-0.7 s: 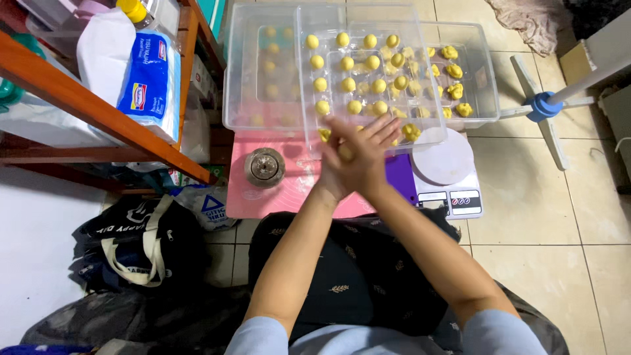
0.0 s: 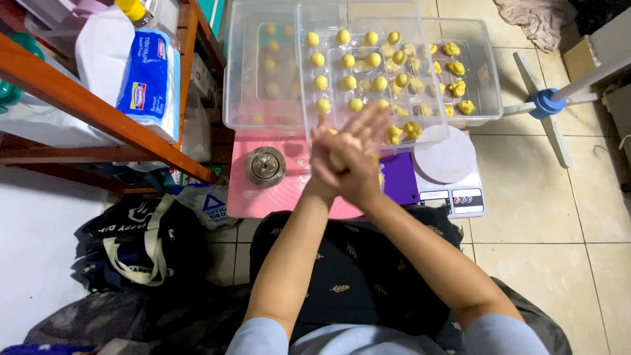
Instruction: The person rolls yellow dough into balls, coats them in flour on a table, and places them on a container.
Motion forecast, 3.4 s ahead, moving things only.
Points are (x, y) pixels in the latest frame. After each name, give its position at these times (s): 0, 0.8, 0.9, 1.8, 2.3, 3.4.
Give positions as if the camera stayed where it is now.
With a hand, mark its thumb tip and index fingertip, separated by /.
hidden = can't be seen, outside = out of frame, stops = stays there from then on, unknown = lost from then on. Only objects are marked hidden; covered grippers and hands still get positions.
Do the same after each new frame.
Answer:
yellow dough ball: (338, 160) (348, 144) (346, 147) (348, 145) (337, 165) (352, 143)
left hand: (304, 119)/(348, 99) (308, 117)/(356, 99) (322, 112)/(374, 99) (303, 118)/(345, 94) (318, 117)/(361, 104) (316, 111)/(361, 100)
right hand: (317, 156)/(321, 132) (325, 158)/(331, 138) (316, 163)/(321, 138) (324, 150)/(327, 131) (320, 164)/(324, 148) (325, 146)/(328, 126)

